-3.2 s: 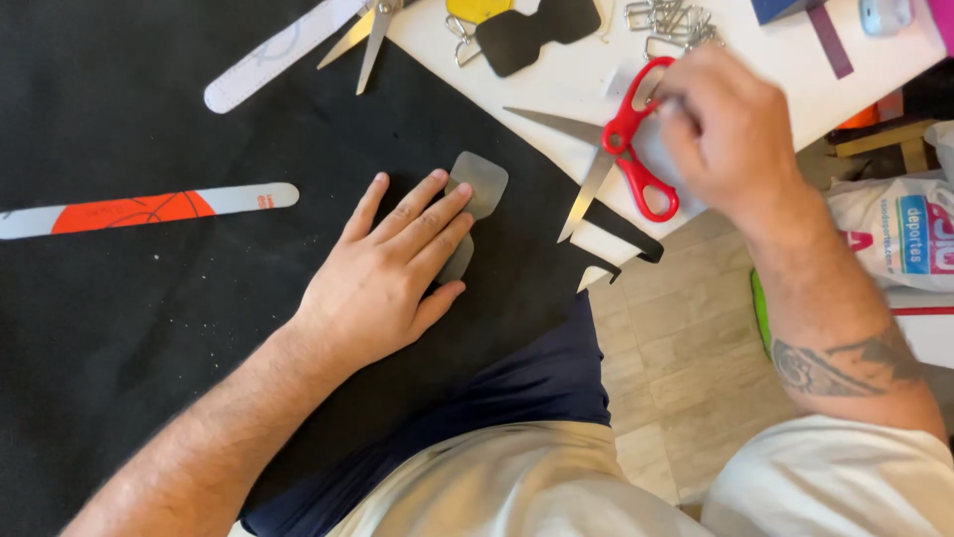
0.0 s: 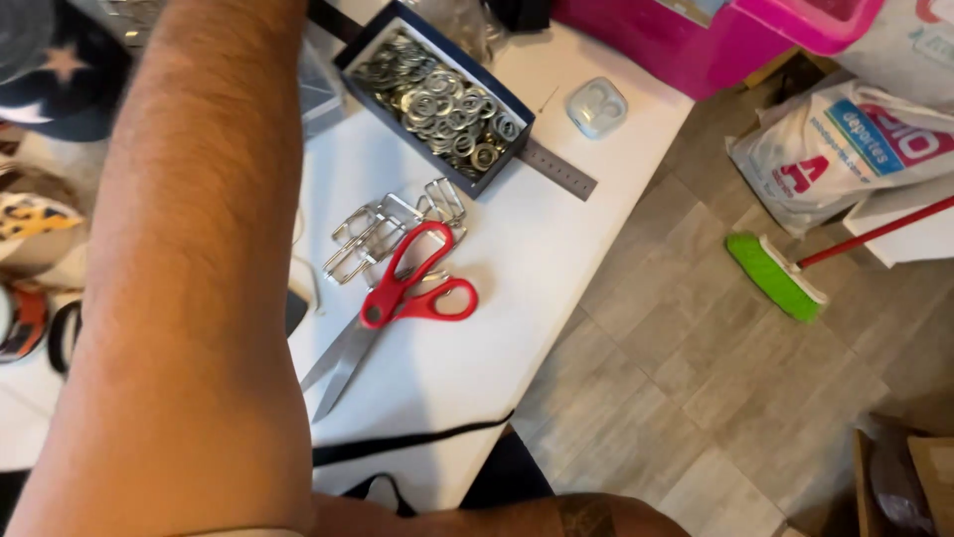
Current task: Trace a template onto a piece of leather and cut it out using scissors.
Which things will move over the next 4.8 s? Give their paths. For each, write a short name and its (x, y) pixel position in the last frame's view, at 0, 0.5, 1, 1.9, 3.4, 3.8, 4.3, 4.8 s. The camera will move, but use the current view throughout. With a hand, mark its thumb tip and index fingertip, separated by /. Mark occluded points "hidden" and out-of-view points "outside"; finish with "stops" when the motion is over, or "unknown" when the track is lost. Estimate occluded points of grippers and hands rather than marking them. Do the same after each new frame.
translucent gray bow-shaped template: hidden hidden (90, 411) (122, 342) (237, 403) (228, 375) (227, 415) (193, 435)
black pen with white end: hidden hidden (234, 476) (274, 309) (361, 357) (359, 356) (357, 371) (295, 332)
black leather sheet: (504, 485) (504, 485) (504, 485) outside (77, 536) (58, 536) outside outside

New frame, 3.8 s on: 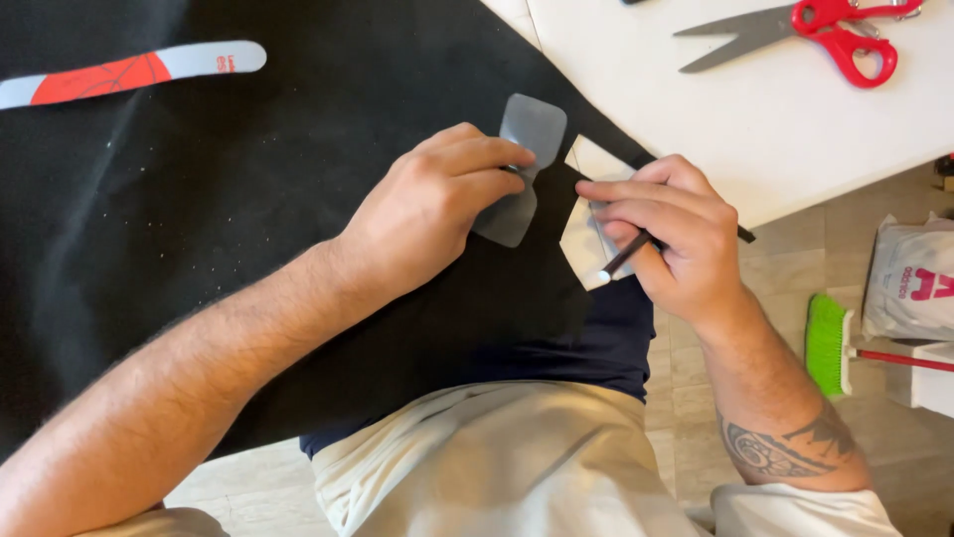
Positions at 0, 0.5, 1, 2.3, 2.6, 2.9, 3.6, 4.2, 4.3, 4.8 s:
translucent gray bow-shaped template: (520, 172) (506, 206) (480, 201) (498, 251) (500, 249) (504, 246) (533, 252) (536, 260) stops
black pen with white end: (638, 243) (617, 254) (586, 179) (601, 162) (604, 160) (635, 152) (686, 250) (666, 264) (665, 263) (657, 274)
black leather sheet: (261, 194) (275, 207) (249, 177) (311, 205) stops
left hand: (480, 203)/(511, 192) (475, 237)/(504, 218) (444, 219)/(482, 208) (456, 272)/(493, 273) (482, 284)/(498, 264) (482, 276)/(499, 259) (509, 280)/(513, 269) (509, 290)/(533, 270) (510, 290)/(536, 270) (510, 290)/(543, 265)
right hand: (594, 228)/(597, 220) (593, 225)/(586, 210) (581, 157)/(553, 138) (570, 147)/(558, 139) (570, 145)/(559, 137) (591, 148)/(577, 128) (606, 268)/(610, 270) (581, 279)/(599, 280) (579, 280)/(596, 279) (572, 291)/(586, 283)

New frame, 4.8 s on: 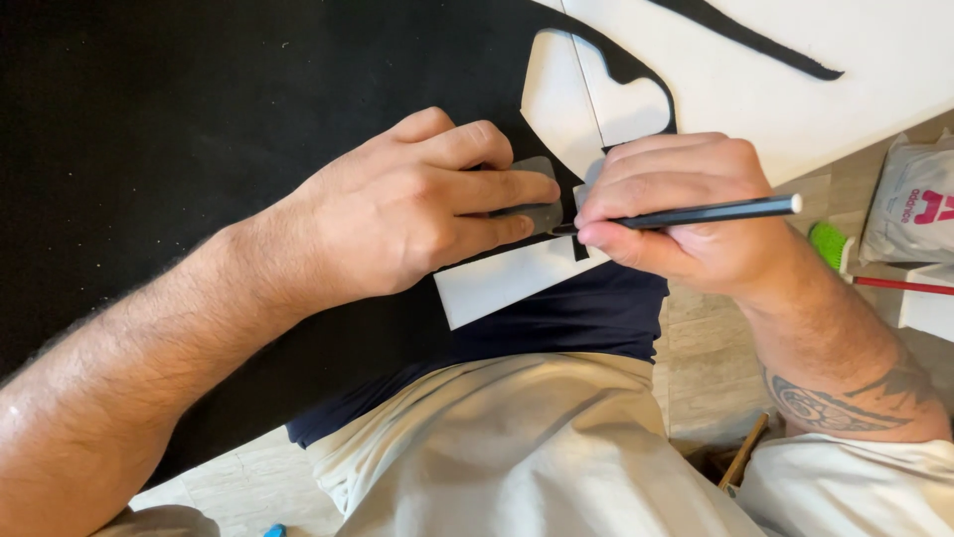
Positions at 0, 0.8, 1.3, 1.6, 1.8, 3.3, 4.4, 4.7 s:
translucent gray bow-shaped template: (529, 206) (533, 175) (534, 183) (537, 183) (535, 184) (527, 181) (526, 179) (516, 184)
black pen with white end: (678, 216) (649, 134) (771, 184) (636, 312) (630, 299) (683, 208) (664, 168) (680, 171)
left hand: (497, 245)/(536, 211) (504, 234)/(533, 200) (506, 225)/(531, 197) (513, 225)/(522, 202) (505, 226)/(513, 208) (494, 226)/(508, 207) (492, 231)/(508, 211) (494, 228)/(497, 217)
right hand: (573, 242)/(590, 231) (572, 183)/(587, 174) (616, 178)/(632, 162) (598, 264)/(610, 249) (590, 248)/(603, 237) (605, 174)/(617, 147) (568, 151)/(577, 130) (582, 157)/(594, 140)

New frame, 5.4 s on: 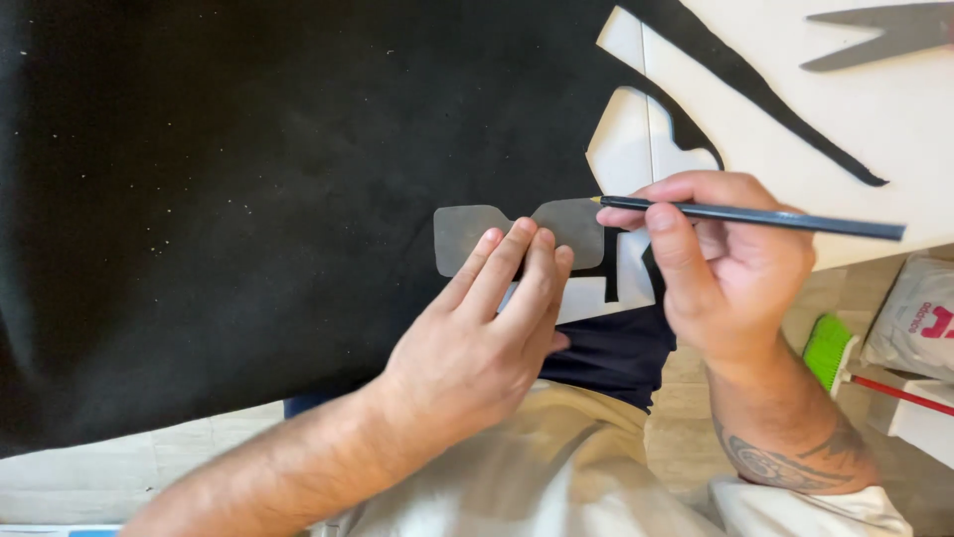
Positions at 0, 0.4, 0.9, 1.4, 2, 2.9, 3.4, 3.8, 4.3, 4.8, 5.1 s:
black pen with white end: (745, 216) (731, 224) (712, 238) (682, 248) (671, 253) (654, 264) (638, 266) (687, 252) (660, 257) (642, 261) (625, 270)
left hand: (559, 340)/(560, 252) (597, 369)/(558, 262) (594, 366)/(572, 260) (598, 365)/(582, 256) (592, 348)/(582, 260) (584, 346)/(581, 257) (574, 326)/(577, 262) (561, 312)/(587, 260) (571, 322)/(578, 256) (562, 321)/(579, 266) (560, 320)/(580, 267)
right hand: (654, 209)/(658, 199) (633, 204)/(642, 199) (618, 215)/(627, 207) (592, 227)/(600, 211) (579, 235)/(589, 216) (564, 248)/(572, 225) (553, 246)/(561, 227) (582, 232)/(595, 219) (565, 236)/(576, 223) (549, 245)/(556, 227) (537, 249)/(545, 231)

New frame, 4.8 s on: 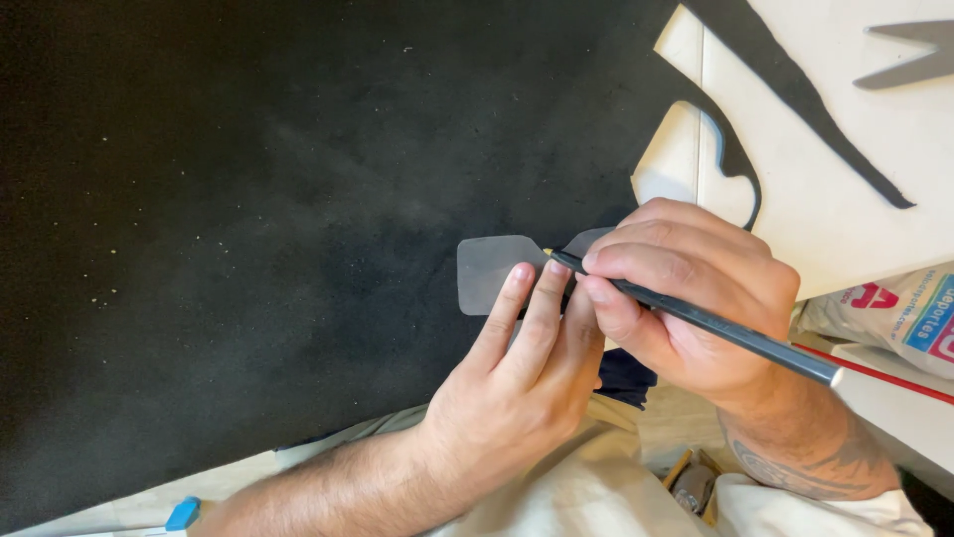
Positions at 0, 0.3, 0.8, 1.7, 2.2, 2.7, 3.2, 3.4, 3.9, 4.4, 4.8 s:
translucent gray bow-shaped template: (540, 270) (535, 269) (519, 269) (503, 263) (514, 251) (506, 262) (508, 263) (515, 250) (551, 253) (543, 253) (585, 268)
black pen with white end: (690, 313) (670, 321) (649, 313) (606, 284) (605, 299) (609, 277) (604, 285) (602, 306) (798, 178) (739, 362) (751, 356)
left hand: (574, 350)/(598, 294) (573, 350)/(599, 294) (567, 349)/(598, 295) (573, 358)/(610, 299) (568, 359)/(616, 309) (573, 358)/(614, 299) (566, 358)/(614, 305) (568, 363)/(614, 317) (555, 328)/(598, 264) (544, 336)/(563, 278) (529, 302)/(516, 295)
right hand: (578, 281)/(591, 263) (564, 285)/(578, 267) (553, 274)/(560, 257) (505, 266)/(504, 241) (510, 293)/(505, 271) (513, 266)/(508, 247) (508, 276)/(503, 256) (504, 305)/(502, 287) (679, 241)/(676, 230) (690, 305)/(697, 264) (706, 292)/(702, 261)

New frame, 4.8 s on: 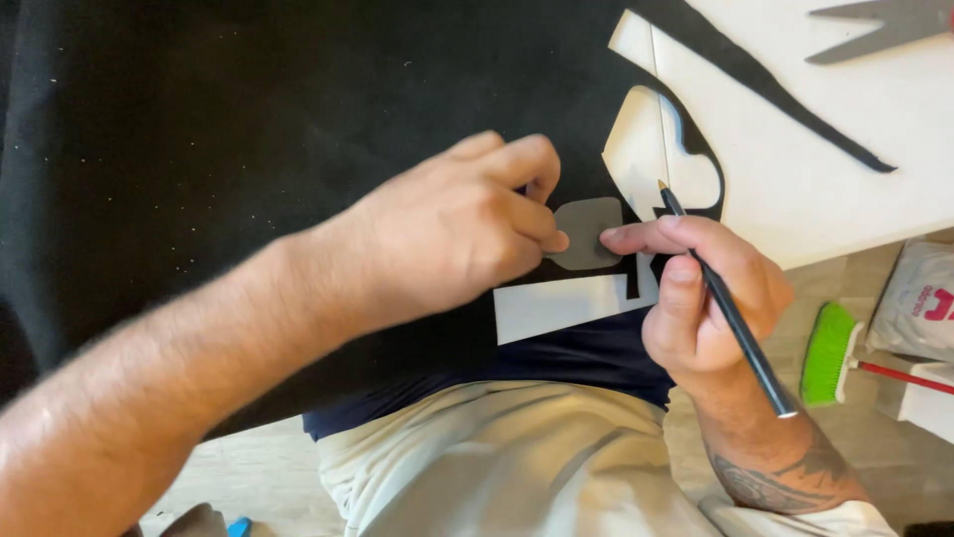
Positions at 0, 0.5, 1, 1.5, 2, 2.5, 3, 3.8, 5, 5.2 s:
translucent gray bow-shaped template: (566, 237) (561, 256) (578, 243) (582, 243) (577, 241) (574, 243) (572, 249) (576, 250) (569, 250) (567, 255)
black pen with white end: (726, 301) (684, 324) (612, 323) (599, 324) (604, 327) (613, 322) (656, 294) (677, 274) (752, 242) (740, 249)
left hand: (520, 272)/(510, 269) (520, 276)/(517, 279) (529, 270)/(531, 269) (530, 275)/(522, 269) (523, 274)/(539, 270) (522, 273)/(534, 268) (524, 277)/(539, 269) (531, 275)/(520, 271) stops
right hand: (674, 245)/(672, 222) (580, 318)/(594, 299) (535, 304)/(536, 289) (531, 302)/(529, 287) (532, 306)/(530, 295) (545, 308)/(543, 300) (579, 282)/(581, 285) (592, 276)/(599, 271) (652, 257)/(648, 250) (640, 284)/(653, 257)

